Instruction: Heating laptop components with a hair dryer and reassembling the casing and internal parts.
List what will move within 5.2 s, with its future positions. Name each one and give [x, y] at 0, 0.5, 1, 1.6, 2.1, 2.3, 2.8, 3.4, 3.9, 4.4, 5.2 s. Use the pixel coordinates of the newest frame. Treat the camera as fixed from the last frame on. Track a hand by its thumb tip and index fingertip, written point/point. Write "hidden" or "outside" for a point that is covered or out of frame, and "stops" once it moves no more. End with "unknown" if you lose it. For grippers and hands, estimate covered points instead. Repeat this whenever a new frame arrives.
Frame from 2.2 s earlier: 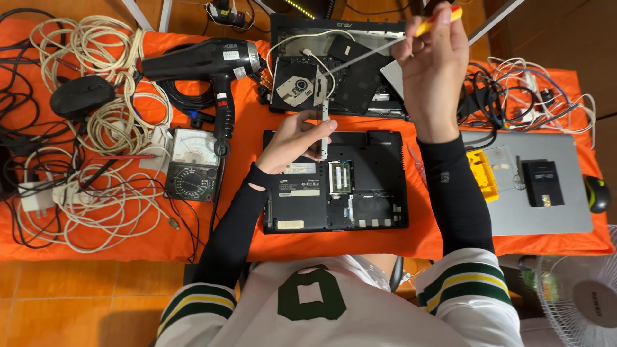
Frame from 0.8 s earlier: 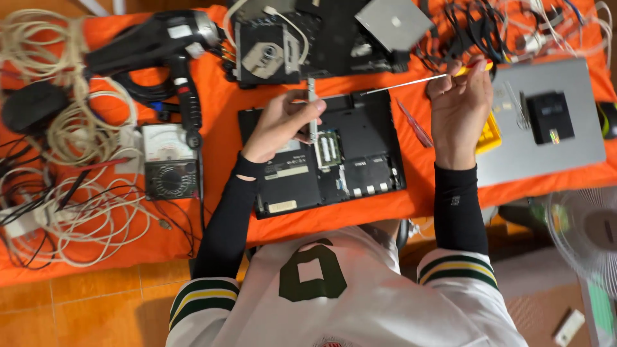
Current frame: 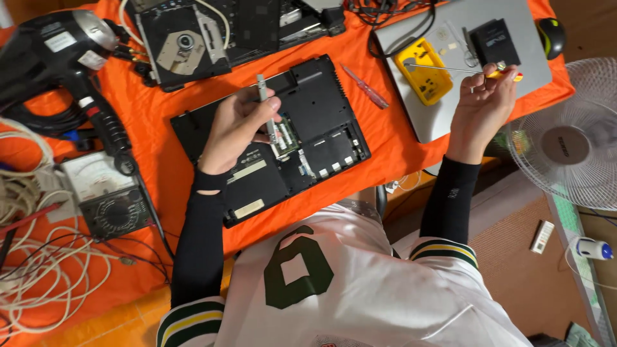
yellow and red screwdriver: [476, 71] [407, 28] [320, 3] [371, 27] [495, 93] [508, 108] [506, 110] [510, 118] [522, 108] [503, 105] [479, 101]
silver hard drive in metal caddy: [268, 110] [266, 115] [264, 117] [254, 110] [256, 114] [261, 113] stops
left hand: [273, 102]/[274, 95] [271, 110]/[275, 104] [268, 113]/[275, 111] [255, 105]/[263, 101] [261, 104]/[267, 102] [265, 102]/[271, 100] [269, 100]/[274, 99] stops
right hand: [519, 74]/[508, 70] [455, 13]/[438, 20] outside [415, 5]/[400, 6] [538, 97]/[529, 93] [549, 118]/[536, 115] [543, 119]/[530, 118] [550, 127]/[538, 124] [561, 117]/[556, 109] [526, 106]/[530, 104] [477, 98]/[484, 97]

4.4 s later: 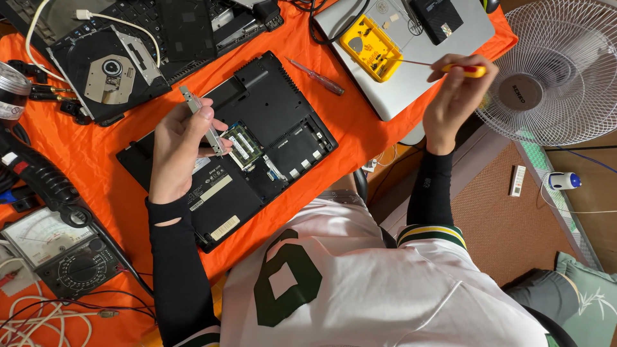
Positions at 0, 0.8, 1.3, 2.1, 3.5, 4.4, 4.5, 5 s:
yellow and red screwdriver: [443, 67] [421, 67] [421, 66] [426, 64] [426, 64] [433, 57] [437, 55] [438, 33]
right hand: [463, 65]/[467, 62] [418, 65]/[424, 63] [419, 64]/[425, 61] [424, 62]/[430, 59] [423, 61]/[431, 59] [430, 54]/[436, 53] [435, 52]/[441, 52] [449, 36]/[457, 29]

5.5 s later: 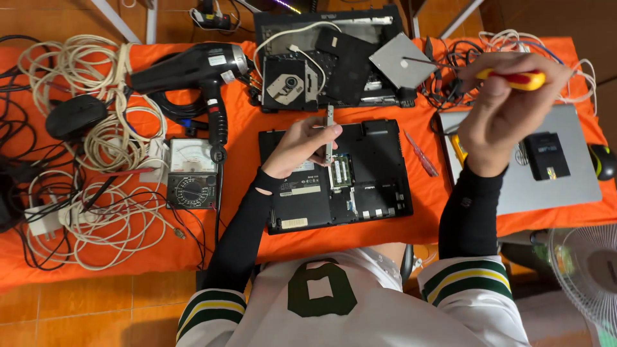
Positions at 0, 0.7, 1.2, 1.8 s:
yellow and red screwdriver: [485, 74] [426, 74] [432, 96] [408, 116]
left hand: [336, 127]/[334, 133] [335, 127]/[334, 130] [336, 126]/[334, 125] [336, 127]/[324, 105]
right hand: [491, 79]/[510, 70] [432, 78]/[448, 64] [442, 108]/[458, 88] [417, 126]/[433, 111]

